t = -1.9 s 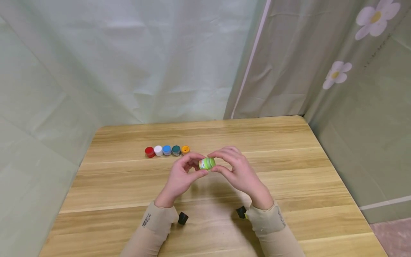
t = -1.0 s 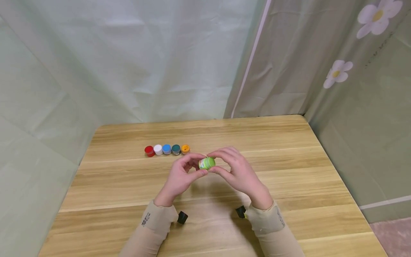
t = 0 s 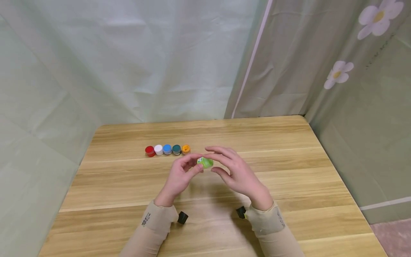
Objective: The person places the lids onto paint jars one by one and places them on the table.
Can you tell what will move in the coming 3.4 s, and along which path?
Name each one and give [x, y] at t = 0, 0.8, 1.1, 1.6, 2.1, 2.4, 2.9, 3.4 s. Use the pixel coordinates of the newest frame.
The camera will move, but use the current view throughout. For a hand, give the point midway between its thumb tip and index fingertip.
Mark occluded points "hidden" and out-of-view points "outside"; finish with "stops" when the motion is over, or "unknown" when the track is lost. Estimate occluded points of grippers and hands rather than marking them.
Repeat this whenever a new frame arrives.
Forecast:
light green paint jar: [203, 162] [205, 165] [205, 167] [202, 160] [205, 165] [207, 168] [206, 167] [196, 151]
light green jar lid: [209, 163] [211, 163] [210, 166] [207, 160] [211, 165] [211, 166] [209, 165] [197, 148]
left hand: [196, 162] [200, 166] [201, 167] [196, 161] [200, 166] [201, 171] [202, 169] [193, 151]
right hand: [201, 164] [203, 165] [206, 166] [204, 160] [202, 166] [202, 168] [201, 167] [215, 151]

